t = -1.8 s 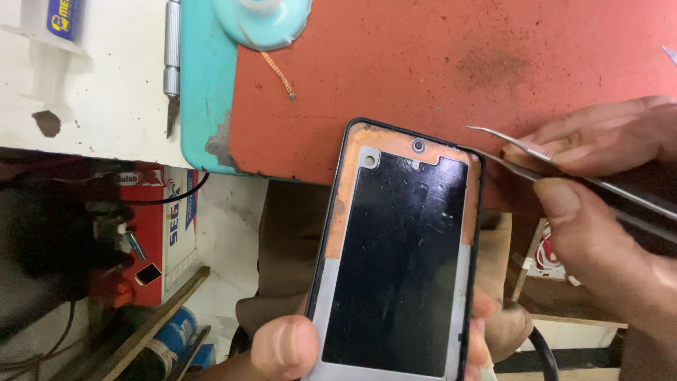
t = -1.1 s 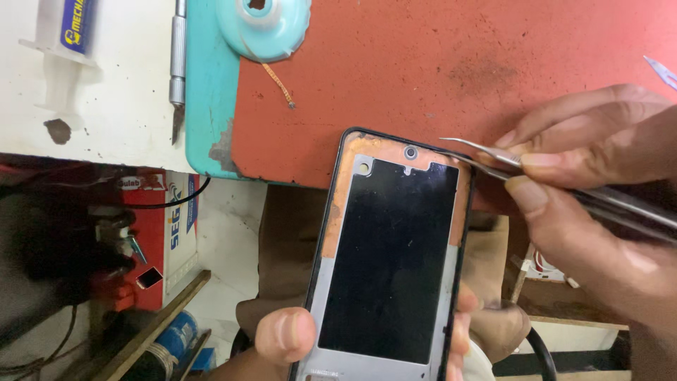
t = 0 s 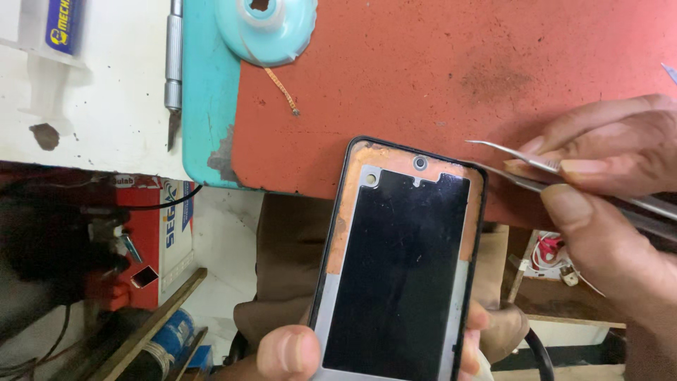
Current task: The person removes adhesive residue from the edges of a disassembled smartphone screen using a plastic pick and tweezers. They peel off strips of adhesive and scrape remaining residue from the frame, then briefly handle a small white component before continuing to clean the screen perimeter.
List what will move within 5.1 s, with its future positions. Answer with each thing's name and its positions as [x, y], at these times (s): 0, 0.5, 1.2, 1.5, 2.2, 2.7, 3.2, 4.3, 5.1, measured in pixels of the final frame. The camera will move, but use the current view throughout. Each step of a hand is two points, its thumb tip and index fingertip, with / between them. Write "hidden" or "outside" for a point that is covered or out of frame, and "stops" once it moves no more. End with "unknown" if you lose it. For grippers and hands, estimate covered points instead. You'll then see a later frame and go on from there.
smartphone frame with black and copper lining: [389, 314] [387, 314] [389, 315] [386, 314] [377, 307] [366, 297] [371, 309] [393, 335] [392, 327]
curved metal tweezers: [624, 206] [608, 208] [626, 214] [620, 221] [665, 243] outside outside [586, 116] [572, 112]
left hand: [254, 327]/[365, 282] [286, 322]/[398, 287] [348, 317]/[459, 302] [319, 312]/[431, 297] [260, 287]/[366, 269] [245, 279]/[344, 254] [240, 277]/[348, 251] [322, 299]/[468, 312] [322, 306]/[467, 317]
right hand: [531, 168]/[530, 143] [545, 193]/[552, 170] [559, 192]/[557, 183] [529, 178]/[524, 161] [560, 232]/[618, 168] [561, 215]/[616, 137] [599, 184]/[600, 162] [505, 174]/[535, 168] [495, 174]/[542, 172]

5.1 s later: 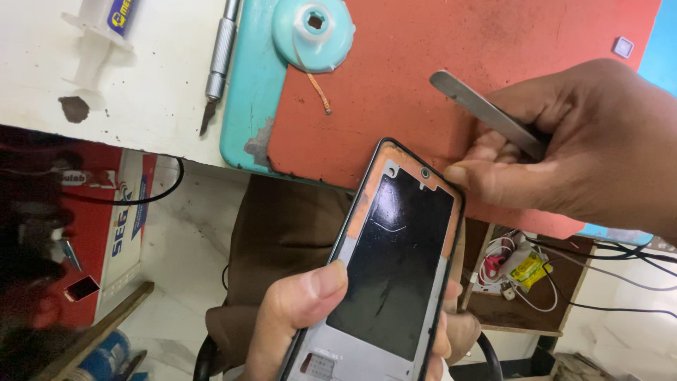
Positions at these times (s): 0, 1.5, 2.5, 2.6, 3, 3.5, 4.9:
smartphone frame with black and copper lining: [384, 291] [365, 300] [367, 282] [363, 285] [367, 300] [374, 304] [365, 304]
curved metal tweezers: [518, 134] [655, 220] [646, 254] [595, 247] [576, 268] [577, 248] [557, 255]
left hand: [327, 271]/[443, 285] [299, 253]/[413, 251] [308, 249]/[409, 261] [298, 254]/[402, 255] [261, 254]/[324, 242] [275, 271]/[332, 256] [266, 269]/[325, 249]
right hand: [462, 179]/[497, 179] [582, 180]/[553, 181] [546, 190]/[599, 186] [526, 213]/[573, 204] [499, 216]/[514, 212] [504, 205]/[533, 205] [474, 198]/[491, 213]

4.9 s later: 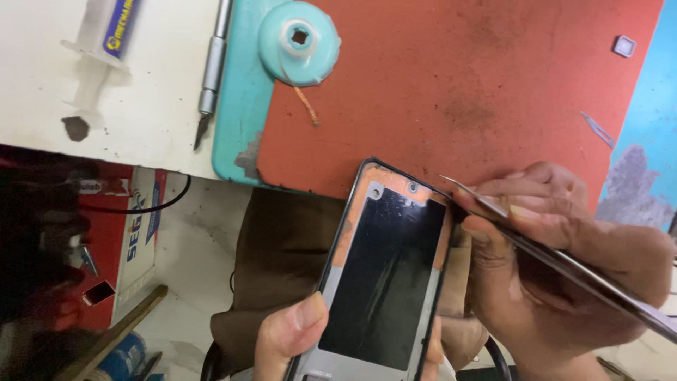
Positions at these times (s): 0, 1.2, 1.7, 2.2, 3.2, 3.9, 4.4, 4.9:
smartphone frame with black and copper lining: [376, 310] [371, 310] [371, 306] [379, 311] [375, 312] [385, 311] [405, 321] [437, 305]
curved metal tweezers: [571, 268] [581, 285] [580, 268] [588, 263] [599, 275] [603, 283] [603, 285] [623, 258]
left hand: [278, 277]/[335, 255] [259, 282]/[344, 247] [307, 292]/[403, 245] [309, 299]/[416, 261] [311, 296]/[412, 252] [325, 307]/[406, 226] [361, 351]/[412, 262] outside/[454, 271]
right hand: [485, 209]/[503, 224] [482, 224]/[545, 229] [492, 219]/[564, 233] [487, 215]/[549, 215] [484, 219]/[545, 223] [505, 225]/[567, 231] [511, 237]/[570, 239] [504, 204]/[562, 205]

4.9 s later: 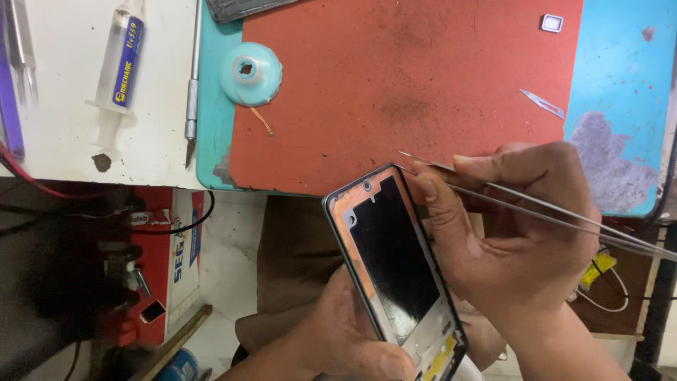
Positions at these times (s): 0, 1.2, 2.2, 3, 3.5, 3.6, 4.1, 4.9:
smartphone frame with black and copper lining: [399, 280] [420, 278] [422, 270] [368, 277] [359, 278] [358, 275] [358, 276] [366, 274]
curved metal tweezers: [540, 210] [556, 279] [570, 335] [628, 280] [562, 234] [552, 222] [523, 233] [543, 243]
left hand: [400, 362]/[422, 249] [452, 346]/[427, 217] [456, 345]/[422, 218] [311, 291]/[433, 259] [295, 274]/[412, 252] [296, 268]/[412, 252] [300, 268]/[401, 238] [317, 272]/[414, 256]
right hand: [432, 177]/[483, 170] [464, 230]/[515, 239] [503, 292]/[548, 295] [579, 270]/[598, 252] [499, 221]/[515, 203] [506, 220]/[517, 211] [474, 220]/[485, 207] [499, 230]/[505, 212]

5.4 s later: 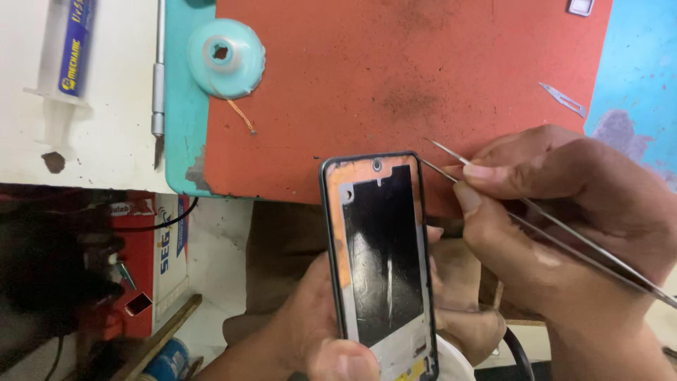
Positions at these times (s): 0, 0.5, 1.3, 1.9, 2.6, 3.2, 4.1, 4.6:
smartphone frame with black and copper lining: [385, 286] [401, 292] [396, 297] [396, 285] [395, 275] [392, 322] [393, 287] [352, 265]
curved metal tweezers: [550, 225] [559, 231] [563, 320] [544, 357] [523, 372] outside [662, 291] [573, 299]
left hand: [353, 362]/[419, 246] [394, 372]/[426, 241] [414, 373]/[420, 234] [419, 367]/[416, 233] [411, 352]/[395, 217] outside/[410, 188] [382, 311]/[423, 225] [427, 323]/[342, 207]
right hand: [465, 173]/[498, 173] [486, 194]/[508, 203] [487, 279]/[507, 276] [482, 328]/[514, 326] [485, 346]/[506, 351] [610, 277]/[659, 264] outside/[661, 291] [536, 272]/[528, 233]

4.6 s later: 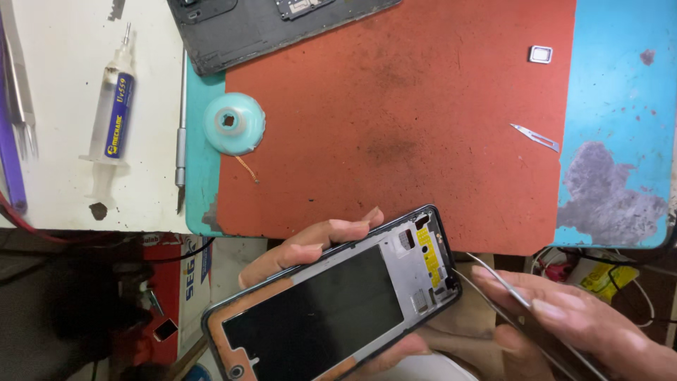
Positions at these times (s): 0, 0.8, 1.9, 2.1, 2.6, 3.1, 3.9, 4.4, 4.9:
smartphone frame with black and copper lining: [341, 302] [343, 336] [378, 327] [377, 325] [372, 326] [372, 325] [377, 329] [299, 347] [416, 262]
curved metal tweezers: [550, 333] [575, 309] [498, 268] [493, 288] [490, 329] [505, 367] outside [561, 367] [676, 354]
left hand: [409, 354]/[330, 251] [287, 249]/[396, 251] [322, 289]/[382, 259] [329, 317]/[372, 254] outside/[356, 248] outside/[363, 246] outside/[374, 255] [358, 374]/[357, 247] [497, 370]/[390, 142]
right hand: [517, 306]/[508, 268] [516, 292]/[512, 252] [403, 237]/[424, 224] [403, 242]/[449, 214] [397, 281]/[438, 263] [437, 328]/[460, 337] [486, 358]/[524, 358] [525, 313]/[571, 345] [623, 316]/[668, 304]

